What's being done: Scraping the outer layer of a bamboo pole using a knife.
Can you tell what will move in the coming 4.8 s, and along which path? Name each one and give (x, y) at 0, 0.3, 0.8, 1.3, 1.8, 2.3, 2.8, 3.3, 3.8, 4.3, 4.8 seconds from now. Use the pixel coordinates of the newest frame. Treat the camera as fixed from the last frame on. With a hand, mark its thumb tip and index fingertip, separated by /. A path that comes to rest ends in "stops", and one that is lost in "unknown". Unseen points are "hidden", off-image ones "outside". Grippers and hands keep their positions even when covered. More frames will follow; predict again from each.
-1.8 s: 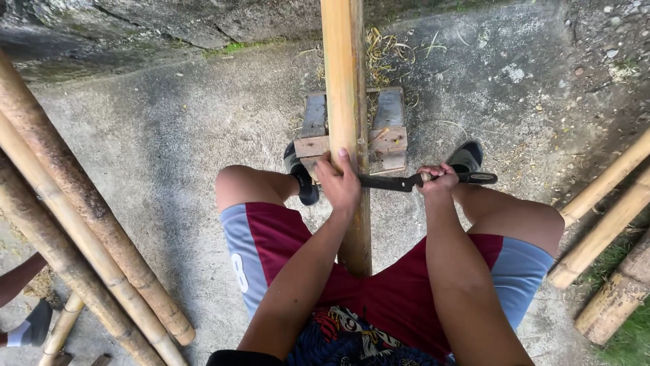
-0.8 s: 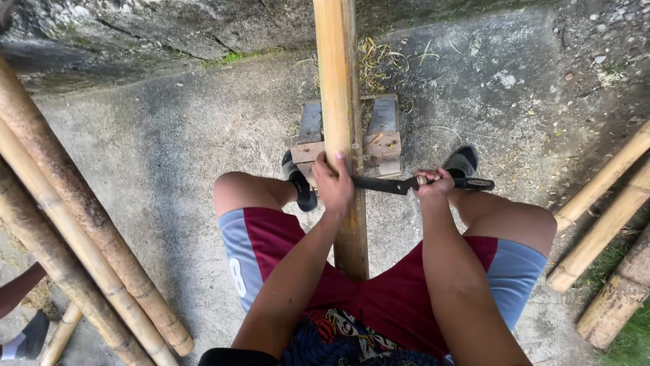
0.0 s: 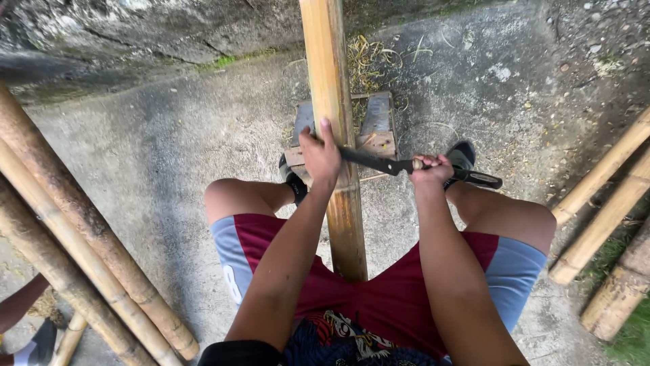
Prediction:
long black-handled knife: (406, 166) (410, 186) (411, 182) (408, 181) (406, 166) (407, 160) (413, 138) (407, 114) (401, 77) (408, 26) (404, 44)
left hand: (325, 120)/(306, 127) (330, 160)/(309, 160) (335, 155)/(311, 155) (335, 152)/(307, 150) (329, 124)/(304, 125) (326, 107)/(304, 111) (325, 91)/(307, 97) (319, 60)/(309, 75) (306, 4)/(304, 29) unknown
right hand: (441, 154)/(440, 163) (443, 165)/(443, 176) (442, 164)/(443, 175) (437, 160)/(437, 170) (438, 159)/(437, 165) (444, 154)/(442, 158) (450, 129)/(447, 134) (444, 106)/(444, 112) (441, 75)/(438, 76) (453, 16)/(444, 17) (451, 36)/(445, 40)

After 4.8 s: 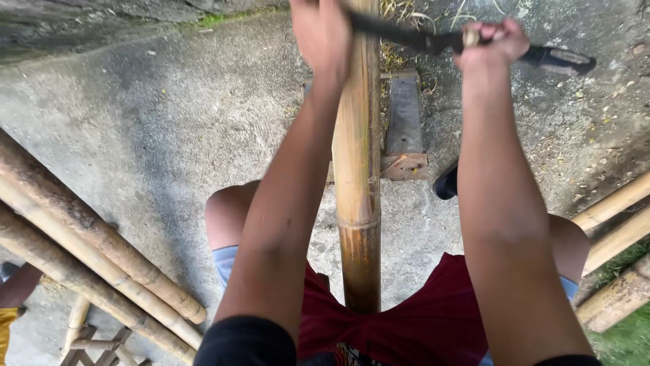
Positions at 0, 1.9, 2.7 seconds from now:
long black-handled knife: (449, 42) (449, 2) (444, 3)

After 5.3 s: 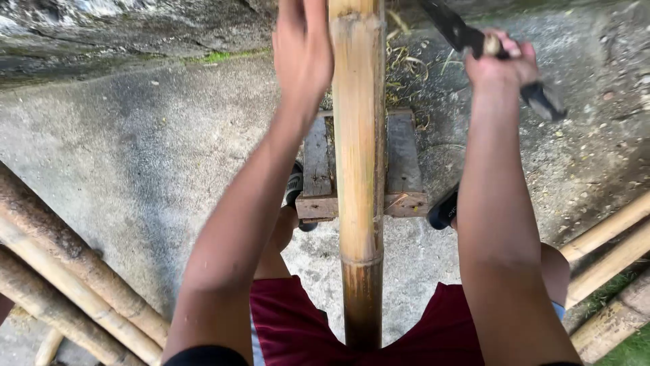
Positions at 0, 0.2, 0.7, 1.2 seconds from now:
long black-handled knife: (475, 40) (521, 98) (552, 208) (553, 209)
partly scraped bamboo pole: (360, 158) (360, 158) (360, 158) (362, 194)
left hand: (315, 20)/(319, 30) (376, 186)/(333, 154) (387, 233)/(357, 203) (404, 309)/(404, 288)
right hand: (529, 44)/(522, 53) (582, 116)/(570, 116) (609, 258)/(599, 247) (634, 247)/(591, 224)

